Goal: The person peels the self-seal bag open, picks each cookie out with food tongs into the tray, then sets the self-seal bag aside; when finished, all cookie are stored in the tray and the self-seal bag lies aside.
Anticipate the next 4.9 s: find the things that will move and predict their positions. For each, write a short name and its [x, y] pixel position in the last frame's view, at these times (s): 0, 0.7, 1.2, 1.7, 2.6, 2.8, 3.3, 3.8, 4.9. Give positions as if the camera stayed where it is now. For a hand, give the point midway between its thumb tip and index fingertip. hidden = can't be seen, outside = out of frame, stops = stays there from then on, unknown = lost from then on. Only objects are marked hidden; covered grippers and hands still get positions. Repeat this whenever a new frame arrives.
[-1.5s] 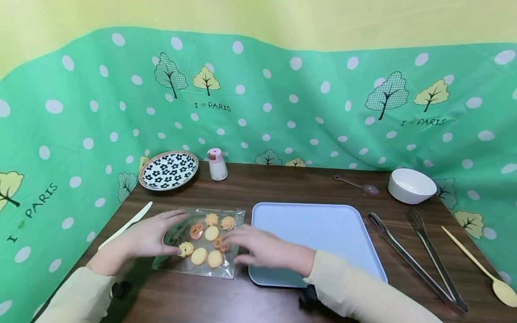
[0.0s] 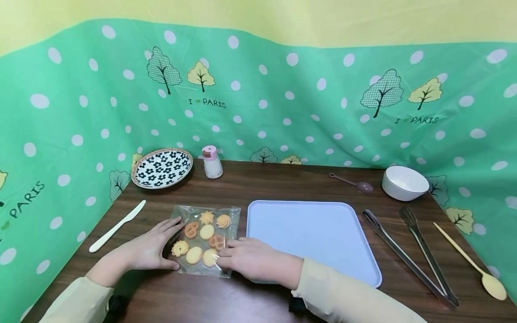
right hand: [233, 269] [237, 241] [239, 242] [245, 237] [249, 222] [252, 223] [252, 246] [252, 251] [252, 253]

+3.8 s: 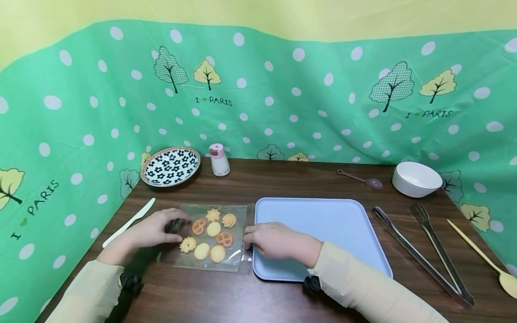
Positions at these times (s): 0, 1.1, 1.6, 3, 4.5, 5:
metal food tongs: [429, 254] [429, 254] [429, 254] [429, 254] [344, 236] [301, 241]
right hand: [260, 249] [260, 250] [259, 249] [444, 241] [350, 240] [302, 243]

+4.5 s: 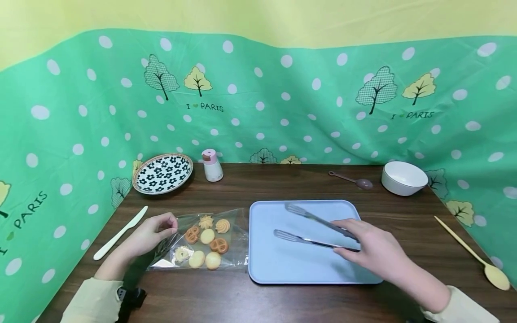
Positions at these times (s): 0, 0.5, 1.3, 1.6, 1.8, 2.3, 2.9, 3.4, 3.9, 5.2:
metal food tongs: [335, 235] [294, 241] [269, 243] [267, 244] [266, 243] [269, 241] [285, 240] [306, 228] [311, 227] [286, 238]
brown pretzel-shaped cookie: [219, 245] [219, 245] [219, 245] [221, 240] [221, 240] [224, 239] [238, 235] [262, 216] [269, 213] [268, 215]
right hand: [342, 238] [295, 244] [271, 246] [271, 245] [269, 245] [271, 244] [286, 241] [309, 230] [313, 226] [288, 240]

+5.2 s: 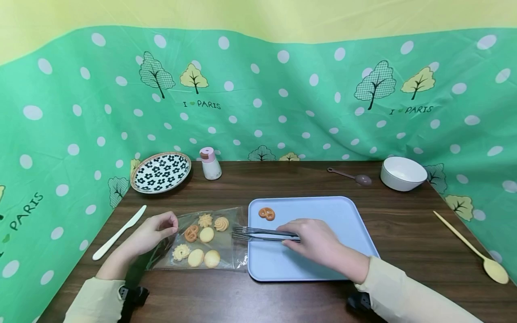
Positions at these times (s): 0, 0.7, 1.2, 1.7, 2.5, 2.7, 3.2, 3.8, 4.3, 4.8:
metal food tongs: [284, 236] [263, 229] [262, 229] [271, 232] [309, 227] [324, 224] [335, 224] [316, 226] [285, 236] [260, 237]
golden swirl cookie: [221, 223] [221, 223] [222, 221] [227, 224] [263, 212] [278, 209] [293, 207] stops
right hand: [287, 237] [268, 230] [265, 230] [272, 232] [314, 227] [329, 225] [342, 226] [322, 228] [288, 238] [266, 238]

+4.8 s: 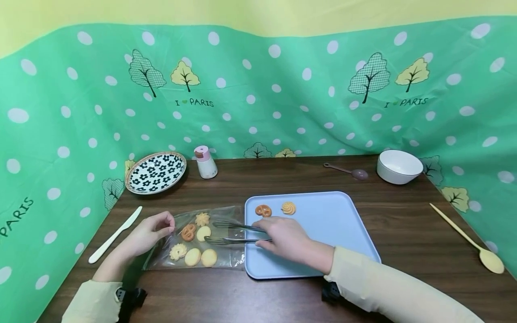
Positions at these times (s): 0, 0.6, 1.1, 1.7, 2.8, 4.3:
metal food tongs: [256, 235] [245, 233] [251, 233] [278, 233] [354, 220] [293, 231]
pale round cookie: [204, 233] [204, 233] [210, 234] [232, 232] [311, 201] [313, 205]
right hand: [262, 236] [247, 233] [255, 234] [281, 235] [362, 221] [296, 232]

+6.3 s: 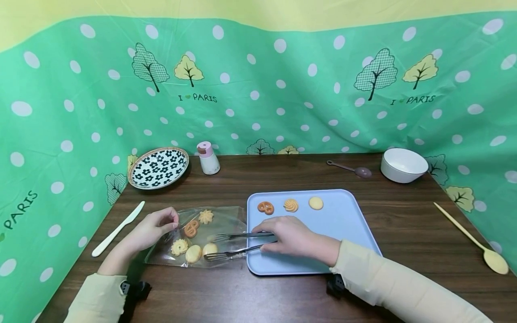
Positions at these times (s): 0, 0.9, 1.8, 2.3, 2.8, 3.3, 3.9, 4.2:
metal food tongs: [258, 241] [263, 235] [310, 229] [317, 232] [295, 232] [280, 234] [251, 240] [245, 240]
pale round cookie: [210, 250] [216, 241] [262, 226] [270, 228] [269, 228] [269, 228] hidden hidden
right hand: [264, 243] [266, 238] [315, 231] [322, 233] [300, 234] [283, 236] [256, 241] [252, 241]

